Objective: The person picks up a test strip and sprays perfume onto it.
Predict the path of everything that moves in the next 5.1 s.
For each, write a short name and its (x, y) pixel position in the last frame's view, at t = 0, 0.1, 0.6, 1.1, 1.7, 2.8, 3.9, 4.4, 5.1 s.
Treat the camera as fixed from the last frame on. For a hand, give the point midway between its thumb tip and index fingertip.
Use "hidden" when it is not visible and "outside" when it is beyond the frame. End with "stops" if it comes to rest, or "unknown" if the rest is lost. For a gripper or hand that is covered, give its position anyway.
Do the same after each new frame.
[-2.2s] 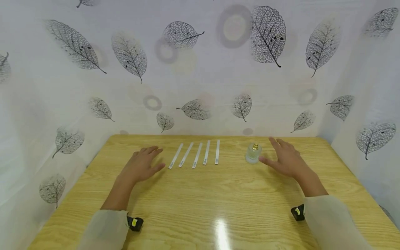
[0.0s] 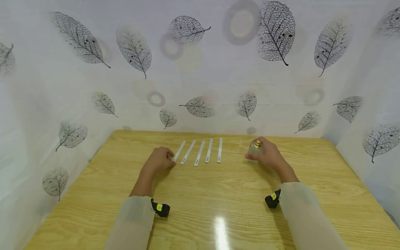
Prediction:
glass perfume bottle with gold nozzle: (255, 150) (255, 150) (256, 149) (254, 149) (257, 142) (250, 139) (237, 138) stops
white paper test strip: (179, 151) (179, 151) (179, 152) (179, 151) (178, 149) (186, 142) (221, 137) (225, 140) (227, 141)
left hand: (174, 160) (174, 160) (173, 160) (173, 160) (172, 160) (182, 151) (214, 148) (217, 151) (219, 152)
right hand: (249, 149) (249, 149) (249, 148) (251, 144) (249, 138) (245, 134) (232, 133) (234, 132) (236, 133)

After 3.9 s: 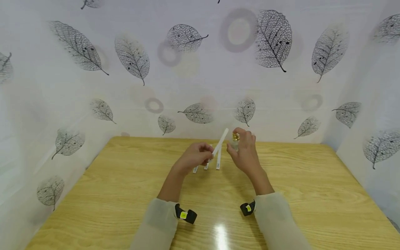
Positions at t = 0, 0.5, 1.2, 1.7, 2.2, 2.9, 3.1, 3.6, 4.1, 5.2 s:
white paper test strip: (220, 143) (223, 146) (226, 148) (227, 147) (226, 147) (225, 147) (225, 147) (225, 148) (221, 146) (188, 142)
left hand: (213, 154) (216, 157) (217, 159) (217, 160) (217, 159) (216, 159) (216, 158) (216, 159) (213, 157) (184, 150)

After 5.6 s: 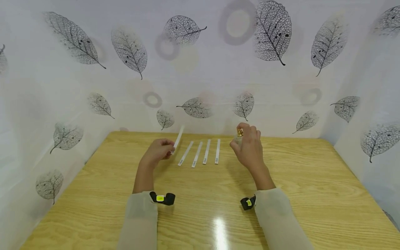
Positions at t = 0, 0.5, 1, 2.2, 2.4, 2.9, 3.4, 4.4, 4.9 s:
white paper test strip: (178, 140) (173, 150) (172, 150) (172, 150) (170, 160) stops
white paper test strip: (186, 153) (186, 153) (186, 153) (186, 153) (186, 153) (186, 153) (187, 152) (184, 149) (186, 140)
left hand: (174, 147) (169, 156) (167, 157) (170, 154) (173, 153) (181, 159) (181, 162) (176, 159) (178, 149)

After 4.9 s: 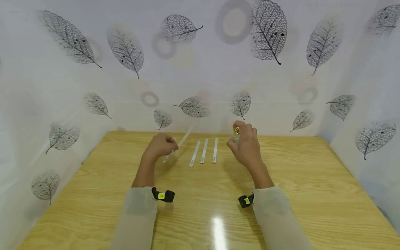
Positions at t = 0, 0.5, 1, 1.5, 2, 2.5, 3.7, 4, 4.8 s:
white paper test strip: (183, 140) (184, 139) (190, 139) (198, 137) (205, 138) (209, 142) stops
left hand: (175, 148) (179, 142) (185, 143) (189, 145) (194, 148) (197, 152) stops

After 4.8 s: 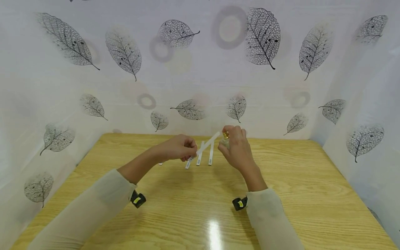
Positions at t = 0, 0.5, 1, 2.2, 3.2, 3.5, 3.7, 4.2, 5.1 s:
white paper test strip: (207, 144) (203, 145) (193, 143) (178, 149) (176, 152) (176, 151) (176, 151) (176, 152) (179, 146)
left hand: (195, 154) (193, 154) (186, 151) (173, 157) (171, 159) (170, 159) (170, 159) (170, 159) (181, 162)

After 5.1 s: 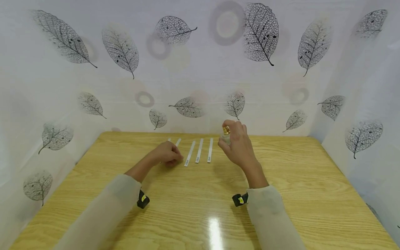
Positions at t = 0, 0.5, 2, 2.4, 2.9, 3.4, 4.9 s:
white paper test strip: (190, 153) (190, 153) (186, 150) (186, 150) (187, 151) (187, 150) (186, 142)
left hand: (180, 160) (183, 164) (174, 162) (175, 161) (179, 159) (179, 159) (180, 149)

